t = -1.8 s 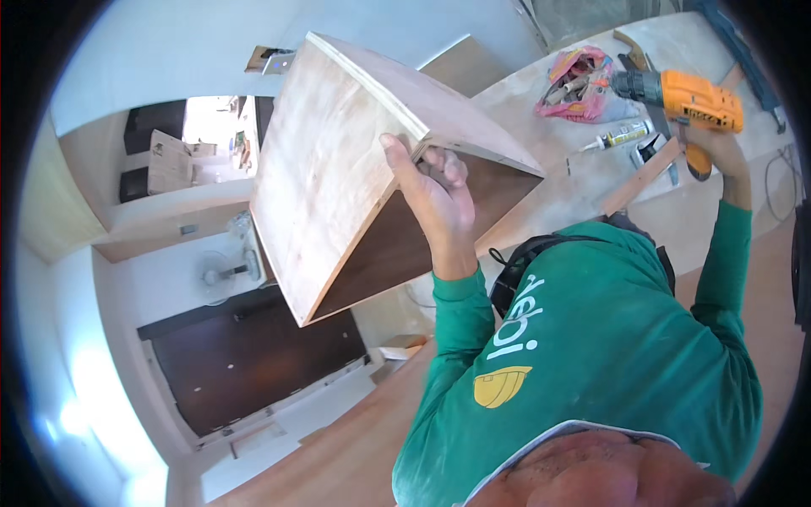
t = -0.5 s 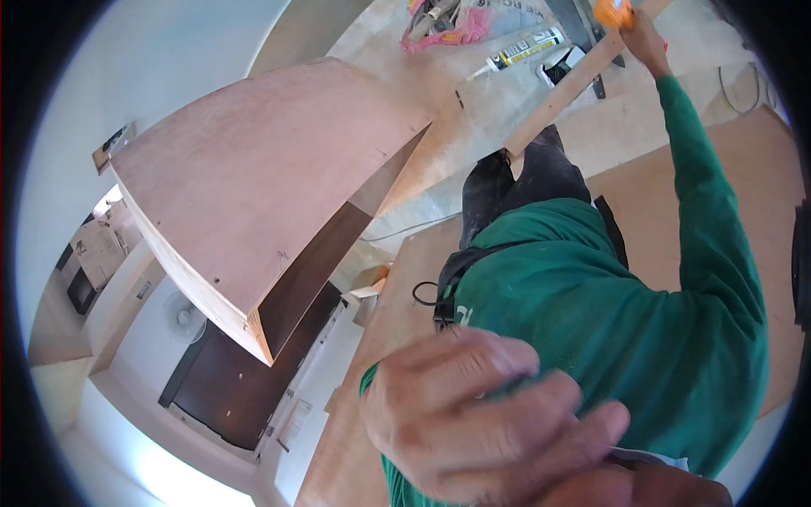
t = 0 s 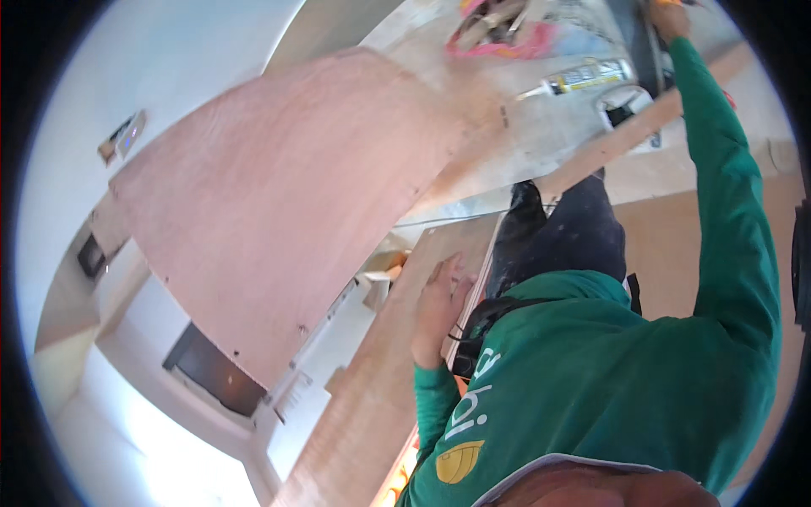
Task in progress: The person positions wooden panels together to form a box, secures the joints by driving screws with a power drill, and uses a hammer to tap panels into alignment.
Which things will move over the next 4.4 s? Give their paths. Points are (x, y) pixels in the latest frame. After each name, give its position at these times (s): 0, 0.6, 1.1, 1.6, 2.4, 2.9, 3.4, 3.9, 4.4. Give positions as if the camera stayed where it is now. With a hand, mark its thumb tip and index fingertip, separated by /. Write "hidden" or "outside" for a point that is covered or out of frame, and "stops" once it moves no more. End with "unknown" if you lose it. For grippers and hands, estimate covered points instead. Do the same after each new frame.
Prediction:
orange cordless drill: (664, 3) (669, 20) outside (739, 83) (664, 290) (612, 322) (622, 288) (631, 307) (681, 314)
screwdriver bit: hidden hidden hidden outside hidden hidden hidden (494, 79) hidden
dark drill bit: (504, 117) (504, 117) (504, 117) (504, 117) hidden hidden hidden hidden (504, 95)
left hand: (474, 277)/(460, 253) (466, 279)/(470, 273) (474, 260)/(476, 257) (520, 168)/(521, 143) (584, 199)/(598, 248) (636, 253)/(612, 275) (640, 240)/(630, 270) (505, 82)/(505, 89) (527, 98)/(516, 98)
right hand: outside (666, 34)/(680, 34) outside (721, 114)/(714, 88) (624, 293)/(641, 271) (581, 320)/(596, 306) (593, 288)/(616, 262) (610, 309)/(627, 282) (659, 301)/(672, 290)

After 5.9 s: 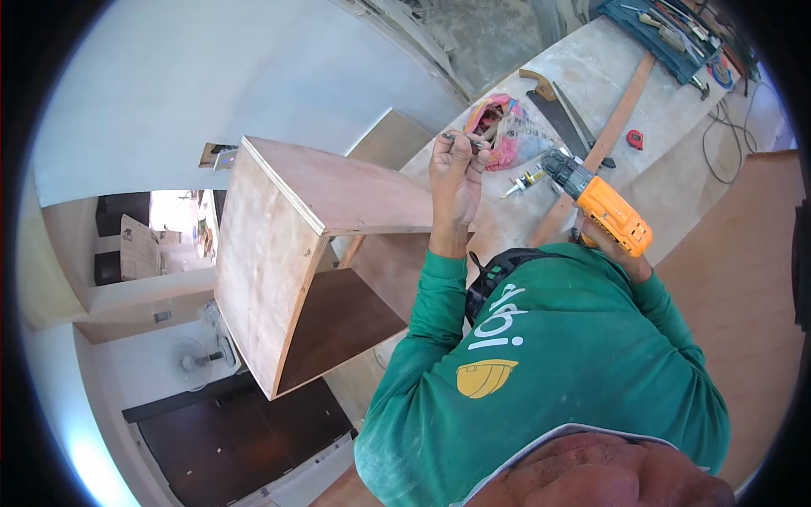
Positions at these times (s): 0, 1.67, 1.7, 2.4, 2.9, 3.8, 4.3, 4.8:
orange cordless drill: (606, 209) (578, 223) (580, 225) (579, 255) (579, 265) (577, 254) stops
dark drill bit: (459, 141) (514, 158) (515, 158) hidden hidden hidden (506, 162) (504, 170)
left hand: (460, 139)/(462, 137) (487, 145)/(516, 146) (489, 146)/(517, 149) (486, 148)/(530, 180) (488, 160)/(527, 192) (477, 145)/(522, 174) (537, 161)/(534, 177) (543, 180)/(535, 184)
right hand: (583, 225)/(582, 215) (559, 234)/(565, 204) (559, 238)/(565, 208) (561, 242)/(558, 207) (559, 247)/(559, 204) (555, 235)/(552, 205) (558, 228)/(554, 197) (561, 235)/(555, 204)

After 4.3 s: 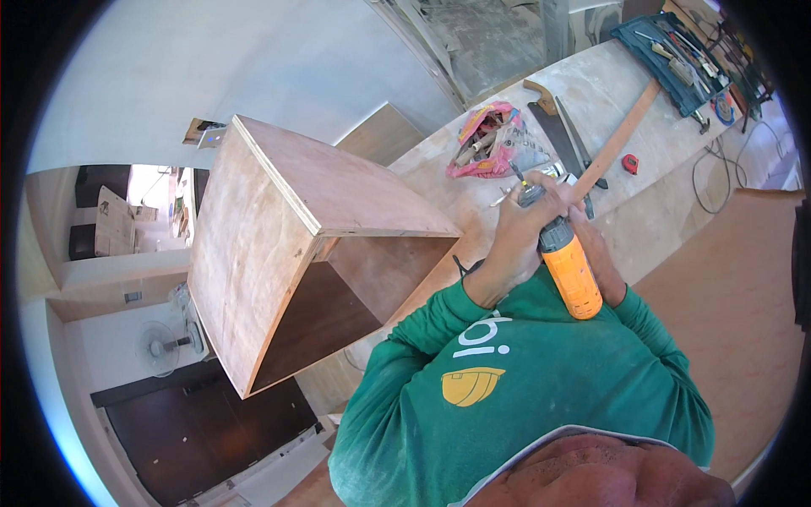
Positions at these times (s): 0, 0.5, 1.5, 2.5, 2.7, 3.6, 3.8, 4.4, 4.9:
orange cordless drill: (570, 270) (567, 273) (562, 269) (556, 261) (554, 258) (543, 268) (542, 270) (555, 260) (599, 201)
dark drill bit: (518, 175) (512, 182) (499, 182) (476, 200) (468, 199) (471, 198) (475, 195) (484, 191) (572, 208)
left hand: (556, 180)/(550, 195) (557, 199)/(548, 202) (547, 194)/(533, 197) (458, 208)/(479, 189) (451, 203)/(473, 189) (508, 195)/(499, 208) (513, 198)/(500, 206) (458, 189)/(498, 177) (495, 220)/(563, 167)
right hand: (558, 246)/(558, 215) (558, 252)/(556, 221) (554, 246)/(550, 221) (548, 251)/(542, 234) (539, 250)/(533, 233) (534, 252)/(527, 231) (533, 256)/(528, 231) (535, 256)/(534, 233) (594, 232)/(566, 210)

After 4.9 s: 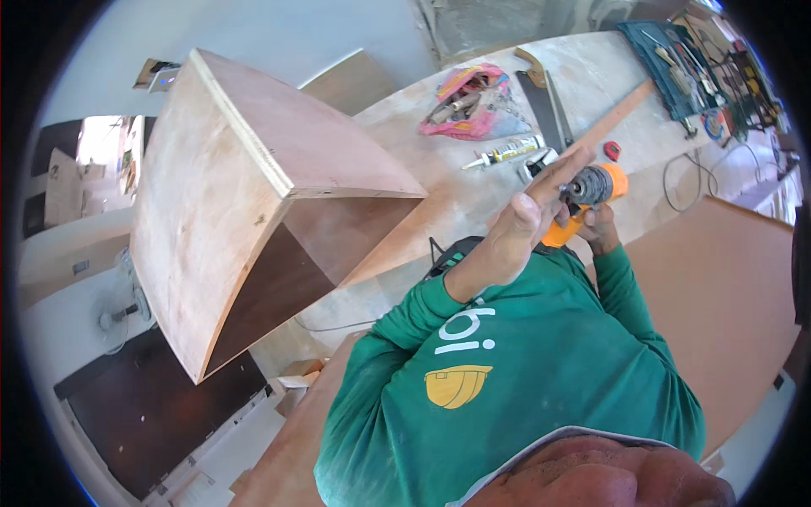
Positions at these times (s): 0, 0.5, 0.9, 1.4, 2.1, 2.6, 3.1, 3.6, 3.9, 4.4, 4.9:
orange cordless drill: (596, 188) (590, 183) (585, 167) (556, 238) (556, 247) (559, 254) (561, 258) (560, 258) (560, 258) (564, 239) (562, 250)
dark drill bit: (565, 189) (598, 166) (499, 124) (492, 150) (497, 156) (500, 166) (504, 172) (502, 173) (502, 170) (495, 159) (507, 164)
left hand: (517, 201)/(582, 151) (545, 176)/(576, 128) (478, 106)/(526, 105) (452, 122)/(515, 154) (458, 128)/(519, 165) (467, 126)/(522, 175) (477, 132)/(523, 185) (474, 130)/(520, 187) (476, 128)/(520, 183) (465, 123)/(511, 164) (477, 123)/(525, 174)
right hand: (586, 218)/(558, 190) (601, 207)/(575, 179) (568, 193)/(549, 173) (543, 222)/(544, 204) (534, 231)/(543, 217) (535, 236)/(540, 214) (534, 239)/(544, 223) (536, 240)/(544, 225) (534, 239)/(543, 222) (524, 257)/(546, 215) (523, 273)/(535, 219)

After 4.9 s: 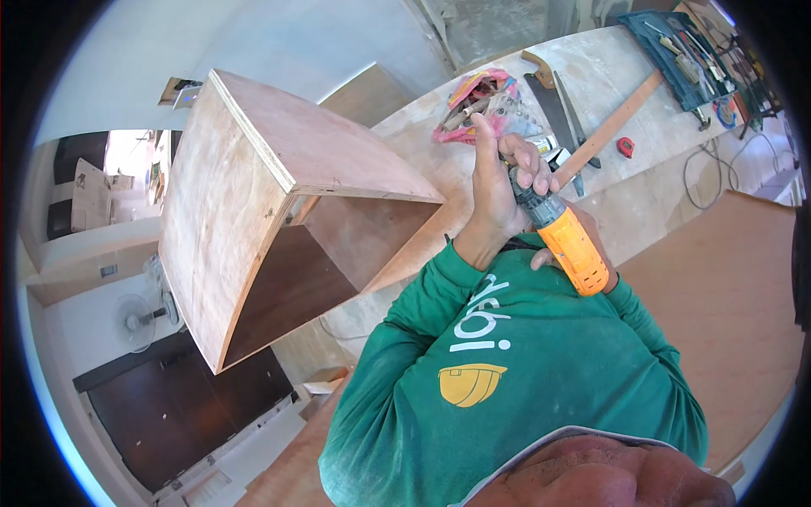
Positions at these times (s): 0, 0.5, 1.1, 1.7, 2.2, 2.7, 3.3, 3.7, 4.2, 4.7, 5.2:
orange cordless drill: (568, 243) (565, 205) (568, 240) (568, 243) (565, 243) (560, 239) (557, 245) (554, 249) (554, 243) (559, 236) (531, 259)
dark drill bit: (503, 158) (480, 152) (498, 165) (499, 169) (499, 167) (496, 163) (496, 153) (498, 153) (496, 150) (505, 152) (473, 180)
left hand: (467, 119)/(517, 164) (447, 128)/(488, 148) (461, 128)/(515, 172) (465, 134)/(517, 177) (470, 130)/(519, 176) (465, 128)/(516, 169) (547, 169)/(536, 175) (552, 172)/(537, 174) (547, 167)/(530, 163) (537, 174)/(535, 184) (489, 216)/(485, 215)
right hand: (529, 268)/(540, 213) (537, 231)/(545, 197) (537, 236)/(544, 212) (539, 244)/(544, 217) (537, 241)/(547, 222) (534, 235)/(544, 218) (538, 228)/(539, 204) (540, 230)/(542, 201) (542, 225)/(543, 200) (548, 208)/(545, 193) (517, 238)/(516, 227)

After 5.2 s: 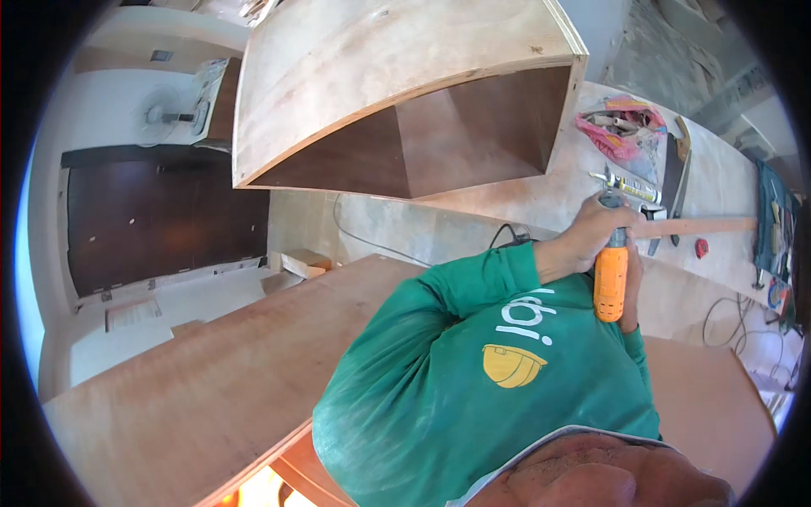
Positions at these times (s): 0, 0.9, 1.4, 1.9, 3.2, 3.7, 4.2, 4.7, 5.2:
orange cordless drill: (611, 273) (573, 220) (556, 178) (567, 191) hidden hidden hidden hidden hidden
dark drill bit: (608, 176) (584, 182) (567, 142) hidden hidden hidden hidden hidden hidden
narrow wooden strip: hidden hidden hidden hidden (362, 106) (362, 106) (362, 106) (399, 96) (326, 124)
left hand: (637, 215)/(629, 211) (484, 272)/(465, 260) (459, 314)/(447, 307) (370, 272)/(360, 266) (368, 233)/(373, 239) (379, 230)/(381, 238) (370, 148)/(374, 156) (384, 130)/(383, 115) (304, 163)/(301, 152)
right hand: (612, 247)/(615, 238) (586, 235)/(591, 216) (568, 191)/(572, 176) (578, 198)/(582, 189) (496, 252)/(498, 254) (512, 274)/(515, 274) (436, 304)/(443, 304) (394, 297)/(403, 299) (393, 261)/(396, 262)

